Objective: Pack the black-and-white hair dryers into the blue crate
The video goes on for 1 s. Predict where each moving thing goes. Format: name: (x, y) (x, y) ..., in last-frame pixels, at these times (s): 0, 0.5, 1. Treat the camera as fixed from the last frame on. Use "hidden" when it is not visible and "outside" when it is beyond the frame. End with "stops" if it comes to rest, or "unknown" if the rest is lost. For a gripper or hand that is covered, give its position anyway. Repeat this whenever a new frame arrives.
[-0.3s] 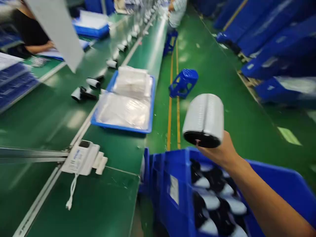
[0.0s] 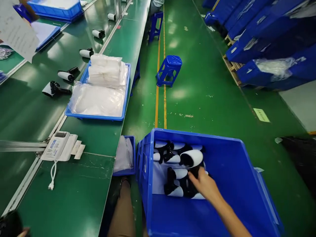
black-and-white hair dryer: hidden (134, 224) (122, 201)

